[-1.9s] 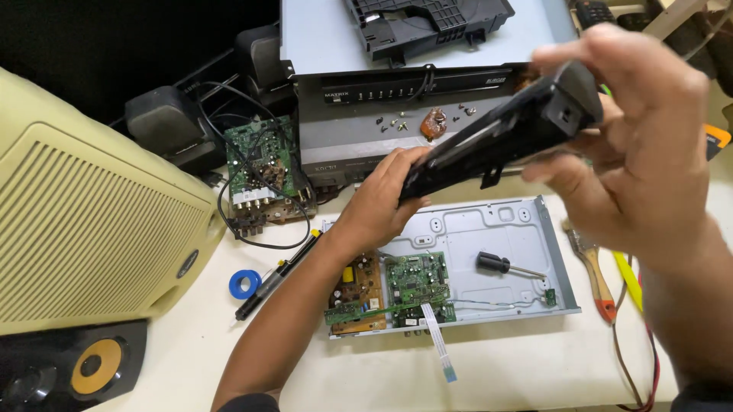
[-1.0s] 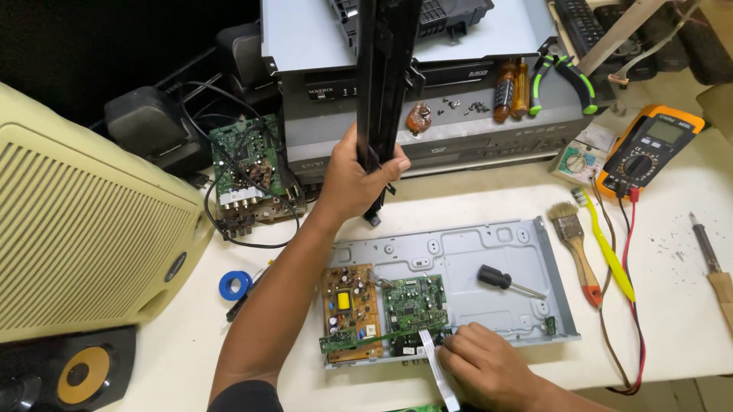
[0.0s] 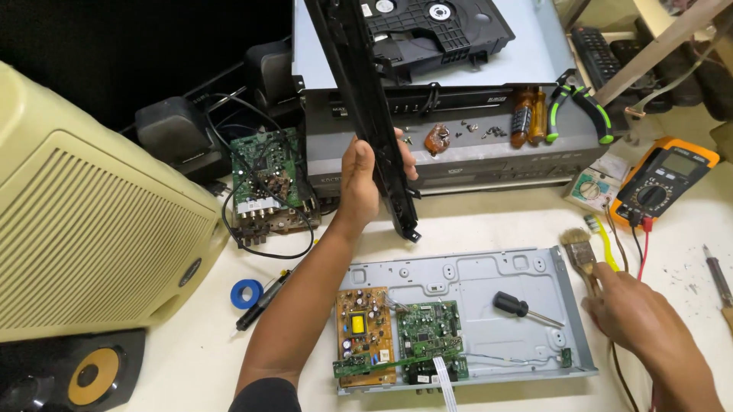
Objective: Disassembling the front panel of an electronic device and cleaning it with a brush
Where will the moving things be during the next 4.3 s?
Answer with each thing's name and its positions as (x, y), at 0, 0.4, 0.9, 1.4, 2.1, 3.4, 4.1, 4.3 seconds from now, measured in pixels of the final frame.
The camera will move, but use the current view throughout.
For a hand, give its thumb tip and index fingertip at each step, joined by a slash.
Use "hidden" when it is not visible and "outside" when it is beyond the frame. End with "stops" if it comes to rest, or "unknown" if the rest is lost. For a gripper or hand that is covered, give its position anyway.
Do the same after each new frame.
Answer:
black plastic front panel: (364, 97) (356, 110) (354, 113) (335, 108) (292, 116) (306, 119) (318, 116) (298, 111)
paintbrush with red-tipped handle: (589, 272) (618, 235) (425, 201) (439, 227) (429, 219) (439, 219) (409, 192) (399, 224)
left hand: (361, 145)/(399, 136) (354, 144)/(387, 131) (348, 147)/(385, 134) (333, 152)/(367, 129) (290, 160)/(338, 127) (305, 162)/(354, 131) (311, 158)/(364, 135) (284, 155)/(353, 135)
right hand: (587, 299)/(599, 286) (637, 253)/(635, 241) (437, 205)/(438, 223) (440, 236)/(441, 237) (428, 225)/(426, 223) (440, 232)/(443, 227) (418, 191)/(418, 186) (408, 232)/(413, 226)

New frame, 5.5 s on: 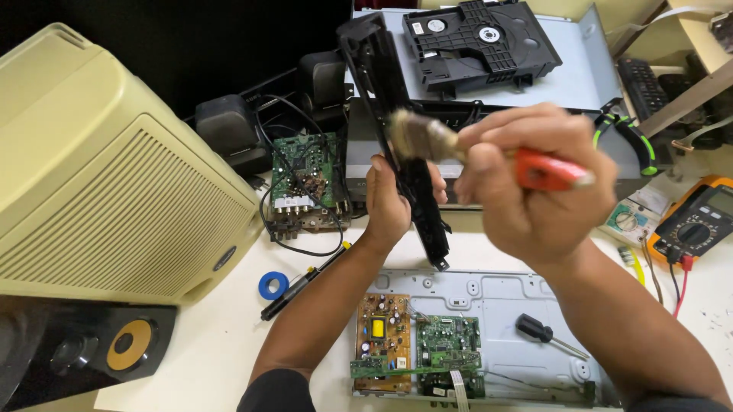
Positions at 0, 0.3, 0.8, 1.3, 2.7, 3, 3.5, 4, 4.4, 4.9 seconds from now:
black plastic front panel: (401, 140) (399, 146) (404, 142) (407, 143) (408, 142) (401, 145) (406, 141) (371, 118) (350, 118) (332, 114)
paintbrush with red-tipped handle: (475, 150) (479, 117) (486, 105) (509, 88) (527, 65) (487, 53) (489, 71) (449, 210) (443, 222) (440, 226)
left hand: (376, 160)/(438, 184) (374, 162)/(427, 154) (382, 163)/(427, 160) (389, 164)/(429, 163) (385, 166)/(429, 164) (376, 161)/(428, 164) (386, 158)/(425, 163) (348, 145)/(403, 141) (327, 148)/(389, 139) (314, 157)/(375, 138)
right hand: (484, 145)/(497, 145) (502, 101)/(514, 101) (505, 94)/(522, 87) (539, 79)/(553, 65) (585, 47)/(587, 43) (542, 25)/(534, 32) (512, 62)/(523, 55) (454, 218)/(458, 211) (441, 229)/(447, 223) (439, 230)/(445, 227)

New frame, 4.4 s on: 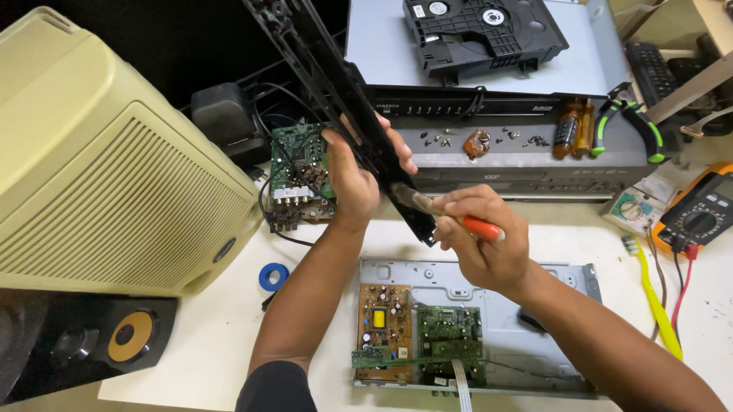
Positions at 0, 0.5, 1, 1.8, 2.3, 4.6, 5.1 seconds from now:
black plastic front panel: (348, 105) (329, 101) (318, 103) (313, 113) (291, 111) (519, 93) (349, 95)
paintbrush with red-tipped handle: (444, 212) (441, 216) (451, 213) (449, 210) (437, 209) hidden (596, 251)
left hand: (325, 136)/(389, 127) (311, 146)/(374, 126) (306, 153)/(373, 128) (304, 161)/(373, 135) (286, 151)/(350, 122) (482, 154)/(483, 101) (326, 100)/(341, 48)
right hand: (443, 219)/(448, 213) (440, 220)/(446, 217) (453, 214)/(455, 211) (446, 214)/(450, 210) (427, 215)/(430, 210) unknown

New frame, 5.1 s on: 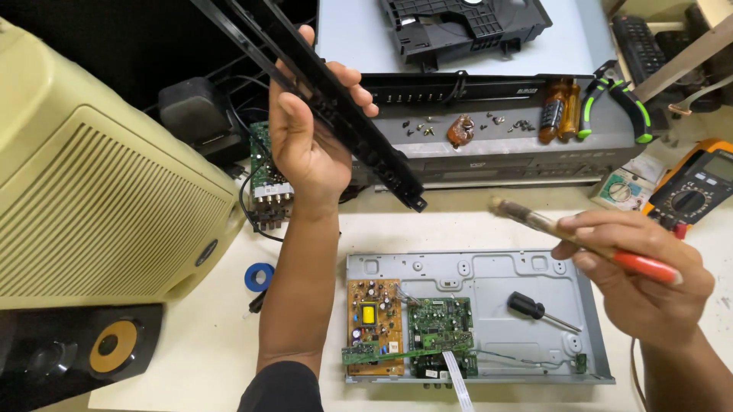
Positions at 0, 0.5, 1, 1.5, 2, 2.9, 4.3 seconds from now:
black plastic front panel: (315, 86) (310, 95) (303, 97) (342, 85) (315, 84) (309, 82) (298, 86)
paintbrush with red-tipped handle: (578, 238) (526, 231) (532, 220) (439, 217) (432, 211) (469, 203) (528, 222)
left hand: (288, 94)/(303, 35) (274, 94)/(294, 38) (262, 98)/(286, 35) (358, 154)/(381, 117) (332, 148)/(356, 105) (312, 132)/(325, 76) (303, 146)/(317, 99)
right hand: (581, 254)/(585, 237) (525, 239)/(532, 227) (531, 235)/(534, 221) (446, 218)/(442, 219) (433, 221)/(424, 209) (460, 212)/(464, 206) (524, 229)/(523, 224)

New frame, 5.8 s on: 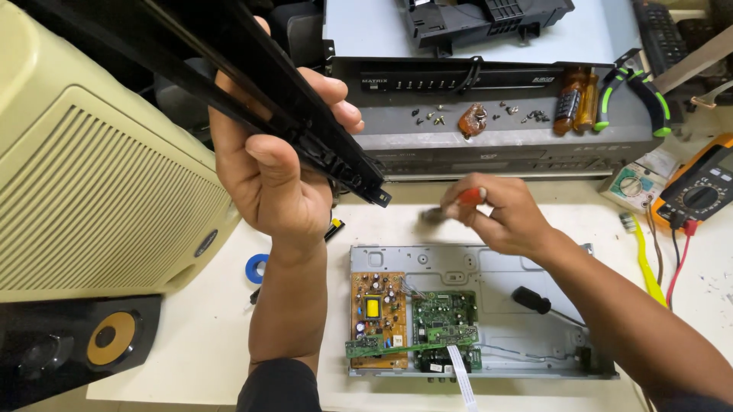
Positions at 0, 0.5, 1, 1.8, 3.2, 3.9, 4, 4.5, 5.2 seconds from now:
black plastic front panel: (252, 86) (241, 89) (205, 95) (176, 114) (182, 110) (182, 105) (186, 101) (183, 105) (207, 105)
paintbrush with red-tipped handle: (451, 207) (419, 214) (381, 208) (351, 205) (442, 211) (470, 225) (461, 197) (418, 205) (494, 199)
left hand: (257, 140)/(250, 42) (240, 142)/(235, 40) (217, 156)/(200, 45) (176, 163)/(149, 52) (194, 163)/(170, 49) (210, 168)/(181, 54) (213, 167)/(188, 52) (215, 169)/(185, 55) (230, 165)/(199, 59)
right hand: (445, 213)/(444, 207) (412, 215)/(414, 211) (374, 209)/(380, 206) (351, 201)/(358, 198) (440, 212)/(433, 206) (461, 223)/(461, 220) (447, 216)/(447, 207) (410, 224)/(409, 214) (495, 205)/(494, 201)

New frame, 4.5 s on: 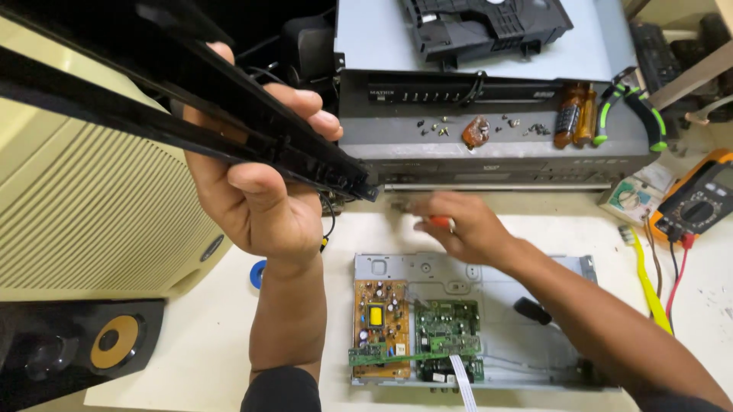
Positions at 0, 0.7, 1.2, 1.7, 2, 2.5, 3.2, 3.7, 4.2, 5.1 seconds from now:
black plastic front panel: (218, 112) (238, 113) (244, 109) (240, 112) (245, 111) (242, 116) (251, 126) (252, 128) (251, 126) (245, 125)
paintbrush with red-tipped handle: (424, 215) (497, 211) (533, 225) (558, 225) (583, 211) (596, 229) (629, 231) (627, 207) (606, 201) (517, 216)
left hand: (247, 171)/(218, 67) (260, 168)/(231, 71) (262, 166)/(228, 74) (259, 165)/(220, 71) (260, 167)/(225, 74) (259, 168)/(222, 75) (256, 170)/(213, 78) (256, 170)/(214, 83) (255, 172)/(219, 83) (259, 174)/(223, 84)
right hand: (416, 233)/(415, 224) (499, 217)/(498, 213) (533, 221)/(529, 219) (559, 219)/(560, 219) (581, 216)/(581, 212) (597, 228)/(591, 222) (630, 227)/(618, 233) (629, 219)/(620, 213) (603, 211)/(598, 210) (521, 212)/(520, 210)

